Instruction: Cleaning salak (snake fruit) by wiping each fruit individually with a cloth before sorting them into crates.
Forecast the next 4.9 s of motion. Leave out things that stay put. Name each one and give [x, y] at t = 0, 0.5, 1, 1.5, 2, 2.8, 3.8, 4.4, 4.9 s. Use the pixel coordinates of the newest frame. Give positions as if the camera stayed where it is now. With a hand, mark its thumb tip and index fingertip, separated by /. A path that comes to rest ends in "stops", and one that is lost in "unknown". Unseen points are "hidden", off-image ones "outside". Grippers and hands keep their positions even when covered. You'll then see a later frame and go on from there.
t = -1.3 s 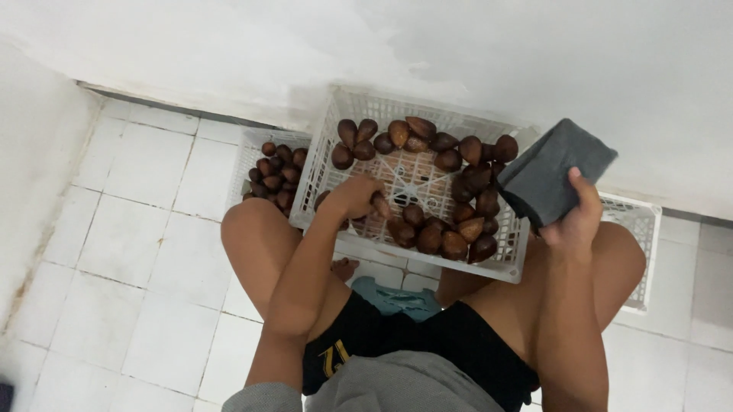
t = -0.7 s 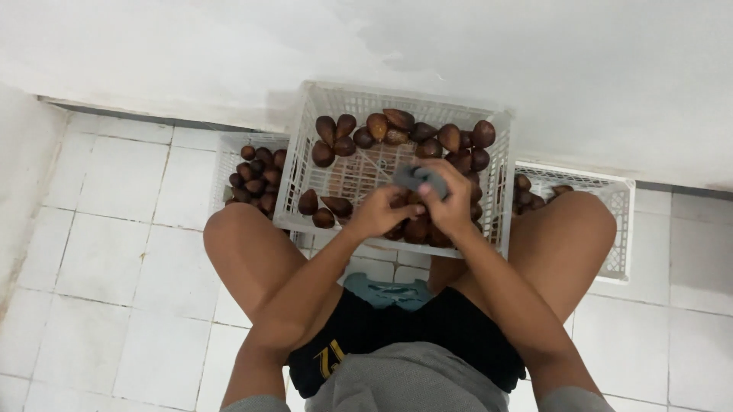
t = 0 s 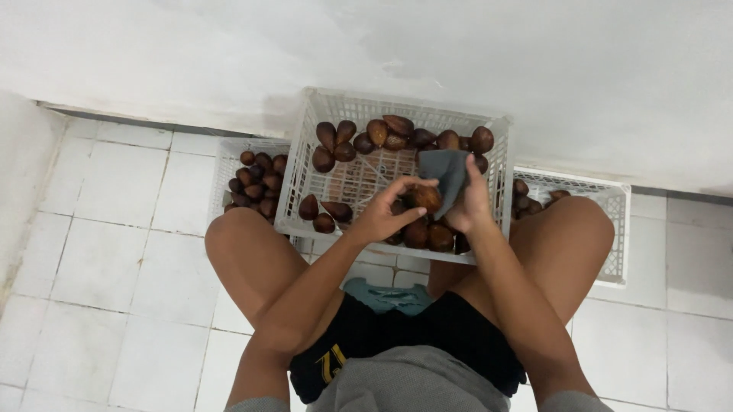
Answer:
gray cloth: [443, 174] [456, 169] [421, 183] [452, 177] [427, 197] [420, 186] [437, 185] [415, 177] [447, 170]
brown salak fruit: [425, 198] [410, 183] [407, 197] [416, 192] [417, 196] [406, 197] [410, 193] [405, 198] [404, 182]
left hand: [427, 208]/[432, 181] [404, 191]/[398, 169] [413, 203]/[403, 191] [408, 200]/[400, 186] [412, 204]/[412, 193] [413, 203]/[411, 194] [420, 209]/[412, 176] [410, 205]/[405, 182] [404, 199]/[396, 179]
right hand: [467, 151]/[436, 161] [489, 144]/[468, 146] [433, 173]/[420, 181] [486, 162]/[465, 156] [442, 162]/[428, 171] [418, 171]/[414, 173] [438, 163]/[435, 162] [417, 174]/[411, 178] [469, 170]/[458, 157]

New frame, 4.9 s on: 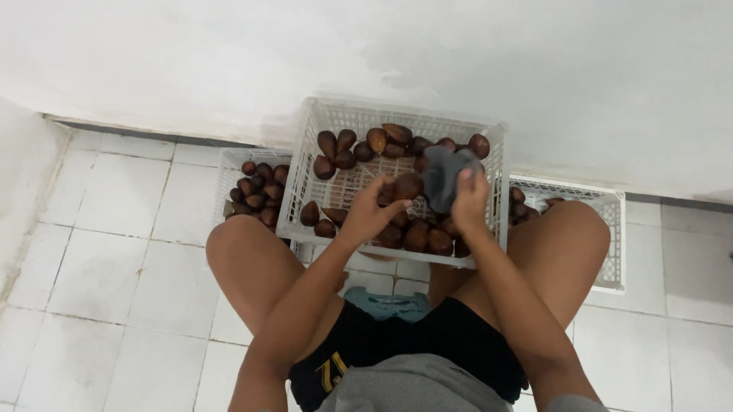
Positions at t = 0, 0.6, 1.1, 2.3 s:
gray cloth: [447, 175] [438, 182] [432, 181] [422, 191]
brown salak fruit: [405, 187] [403, 190] [420, 209] [370, 192]
left hand: [406, 203]/[398, 184] [401, 201]/[398, 178] [416, 218]/[420, 195] [367, 197]/[362, 193]
right hand: [468, 174]/[457, 163] [463, 156]/[445, 158] [444, 162]/[435, 188] [424, 181]/[441, 163]

